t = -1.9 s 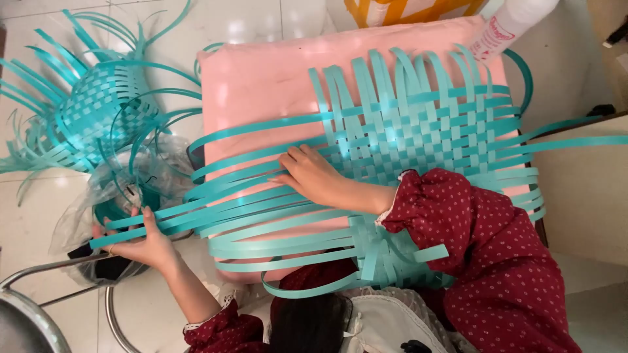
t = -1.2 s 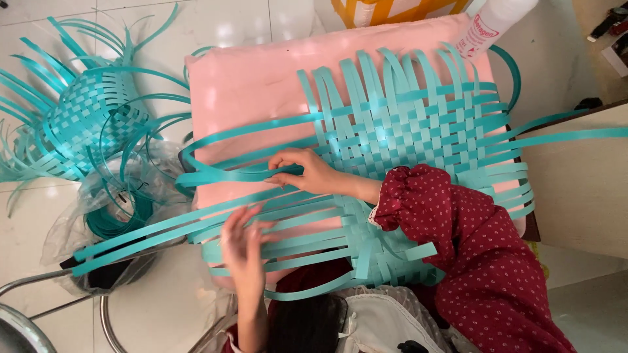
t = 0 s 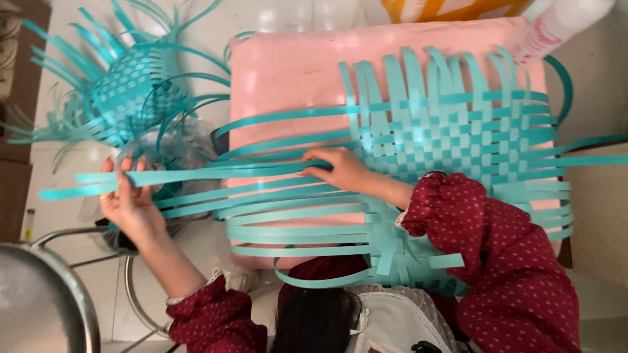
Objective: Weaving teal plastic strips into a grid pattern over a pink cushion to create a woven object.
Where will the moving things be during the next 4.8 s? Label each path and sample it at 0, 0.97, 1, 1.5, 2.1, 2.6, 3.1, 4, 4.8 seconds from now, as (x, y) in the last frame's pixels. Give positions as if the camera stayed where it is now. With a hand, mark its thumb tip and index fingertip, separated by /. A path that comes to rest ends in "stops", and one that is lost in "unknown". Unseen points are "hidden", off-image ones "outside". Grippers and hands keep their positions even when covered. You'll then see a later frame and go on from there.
bunch of long teal plastic strips: (265, 170) (264, 166) (264, 166) (265, 166) (265, 165) (279, 165) (291, 158) (305, 159) (306, 154)
left hand: (124, 177)/(109, 163) (108, 177)/(107, 168) (105, 177)/(107, 168) (92, 181)/(95, 183) (89, 187)/(95, 177) (120, 183)/(113, 171) (131, 179)/(111, 170) (126, 180)/(117, 175) (121, 181)/(114, 175)
right hand: (304, 170)/(303, 165) (311, 166)/(301, 153) (310, 167)/(301, 153) (309, 166)/(305, 151) (309, 166)/(305, 150) (361, 121)/(358, 105) (576, 125)/(567, 146) (548, 128)/(582, 120) (570, 126)/(603, 108)

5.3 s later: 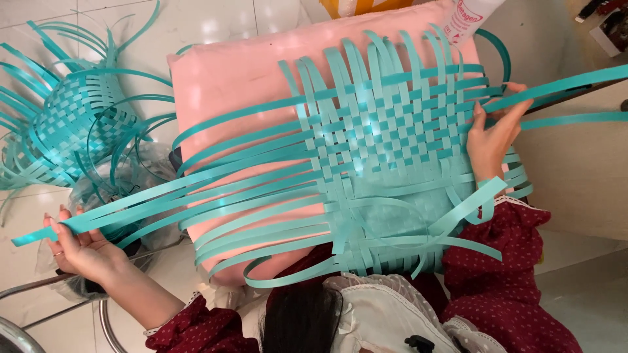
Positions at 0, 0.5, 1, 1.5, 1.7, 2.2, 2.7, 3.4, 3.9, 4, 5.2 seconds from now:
bunch of long teal plastic strips: (250, 163) (249, 166) (248, 164) (248, 166) (248, 167) (248, 167) (247, 169) (249, 171) (249, 177) (248, 176) (244, 175)
pair of long teal plastic strips: (250, 189) (250, 189) (250, 189) (250, 189) (250, 189) (250, 189) (250, 189) (250, 189) (250, 189) (250, 189) (230, 211)
left hand: (59, 226)/(48, 221) (61, 226)/(49, 221) (48, 229)/(39, 222) (113, 208)/(95, 207) (114, 208)/(109, 218) (119, 202)/(109, 217) (96, 204)/(99, 209) (101, 199)/(100, 201) (77, 217)/(79, 199) (77, 219)/(78, 202) (103, 250)/(110, 223)
right hand: (479, 101)/(505, 86) (491, 103)/(517, 88) (485, 98)/(518, 88) (479, 100)/(514, 87) (477, 101)/(514, 87) (474, 100)/(516, 85) (471, 100)/(511, 87) (472, 102)/(513, 85) (477, 98)/(503, 87) (477, 97)/(503, 88) (402, 103)/(389, 99)

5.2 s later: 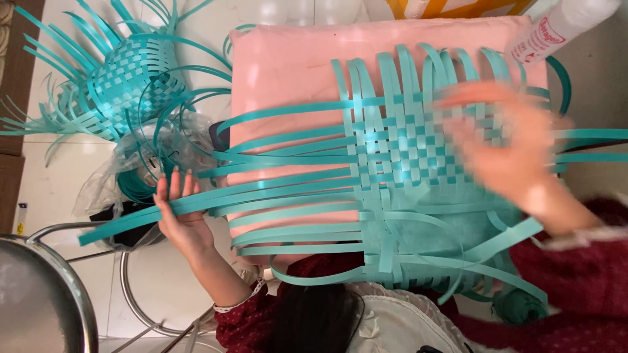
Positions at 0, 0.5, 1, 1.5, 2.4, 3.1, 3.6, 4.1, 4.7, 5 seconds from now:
bunch of long teal plastic strips: (289, 157) (217, 170) (201, 170) (269, 166) (276, 162) (260, 160) (262, 161) (226, 162) (170, 181) (172, 179)
pair of long teal plastic strips: (280, 187) (253, 189) (238, 195) (264, 189) (271, 178) (251, 185) (259, 184) (243, 184) (197, 195) (194, 198)
left hand: (156, 201)/(163, 178) (143, 195)/(153, 177) (120, 172)/(110, 161) (118, 169)/(119, 157) (125, 183)/(126, 169) (142, 181)/(141, 156) (164, 182)/(161, 175) (193, 194)/(188, 187) (143, 190)/(128, 169) (119, 188)/(119, 170)
right hand: (475, 112)/(461, 106) (227, 166)/(227, 153) (221, 175)/(217, 164) (327, 176)/(316, 133) (334, 164)/(325, 123) (317, 176)/(294, 161) (312, 178)/(288, 167) (244, 169)/(241, 161) (182, 181)/(176, 175) (189, 179)/(183, 171)

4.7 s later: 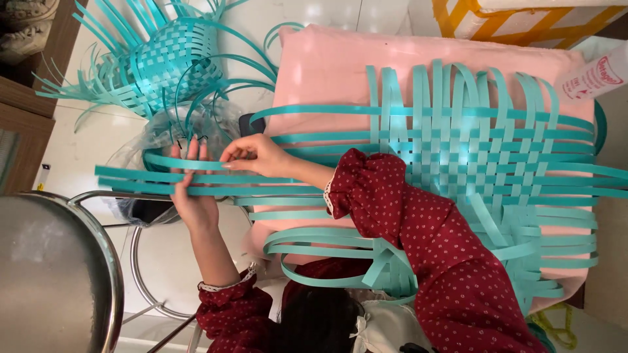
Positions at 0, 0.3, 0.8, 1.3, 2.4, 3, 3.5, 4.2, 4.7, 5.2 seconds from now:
bunch of long teal plastic strips: (216, 166) (217, 163) (227, 170) (233, 169) (333, 132) (325, 137) (328, 135) (321, 144) (329, 150) (359, 153)
pair of long teal plastic strips: (270, 185) (266, 187) (241, 191) (243, 191) (314, 169) stops
left hand: (189, 170)/(177, 148) (166, 164)/(167, 148) (145, 171)/(136, 153) (152, 180)/(161, 176) (229, 149)/(192, 144) (293, 164)/(294, 152) (260, 110)/(251, 123) (175, 131)/(139, 109) (174, 128)/(157, 112) (184, 136)/(181, 130)
right hand: (225, 167)/(220, 161) (231, 166)/(226, 158) (256, 189)/(241, 160) (263, 181)/(248, 149) (366, 136)/(369, 136) (345, 153)/(351, 141) (345, 158)/(357, 137) (351, 149)/(354, 144) (545, 112)/(546, 112) (627, 169)/outside

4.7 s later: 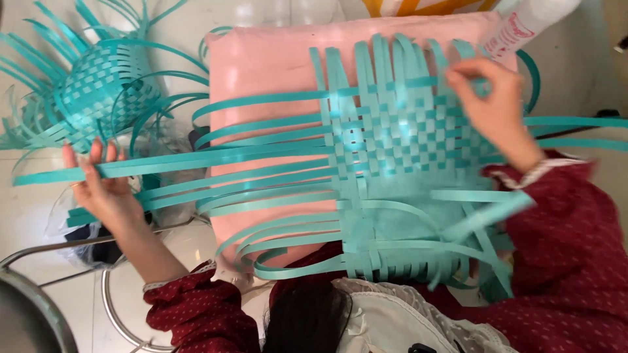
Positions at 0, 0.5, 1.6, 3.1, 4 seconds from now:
left hand: (85, 164)/(66, 151) (100, 170)/(97, 164) (100, 172)/(85, 168) (82, 181)/(74, 177) (67, 189)/(46, 182)
right hand: (443, 75)/(445, 75) (533, 112)/(542, 125) (527, 106)/(526, 141) (511, 118)/(554, 107) (524, 120)/(572, 117)

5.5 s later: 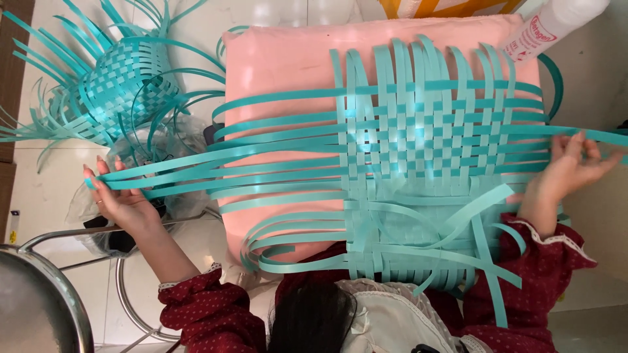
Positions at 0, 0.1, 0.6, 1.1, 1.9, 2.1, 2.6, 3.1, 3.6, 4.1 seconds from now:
bunch of long teal plastic strips: (285, 140) (286, 141) (288, 141) (282, 145) (267, 143) (264, 142) (262, 145) (264, 144) (277, 144) (280, 145)
left hand: (97, 183)/(87, 172) (94, 185)/(91, 170) (198, 136)/(108, 152) (283, 160)/(274, 138) (161, 138)/(147, 116) (92, 149)/(76, 127) (128, 155)/(123, 137) (130, 152)/(110, 136) (135, 155)/(130, 160) (130, 153)/(101, 156)
right hand: (581, 139)/(624, 153) (582, 139)/outside (351, 123)/(342, 118) (296, 150)/(295, 140) (299, 151)/(290, 136) (294, 149)/(291, 143) (293, 152)/(287, 136) (295, 148)/(285, 134) (348, 136)/(333, 101) (360, 155)/(344, 121)

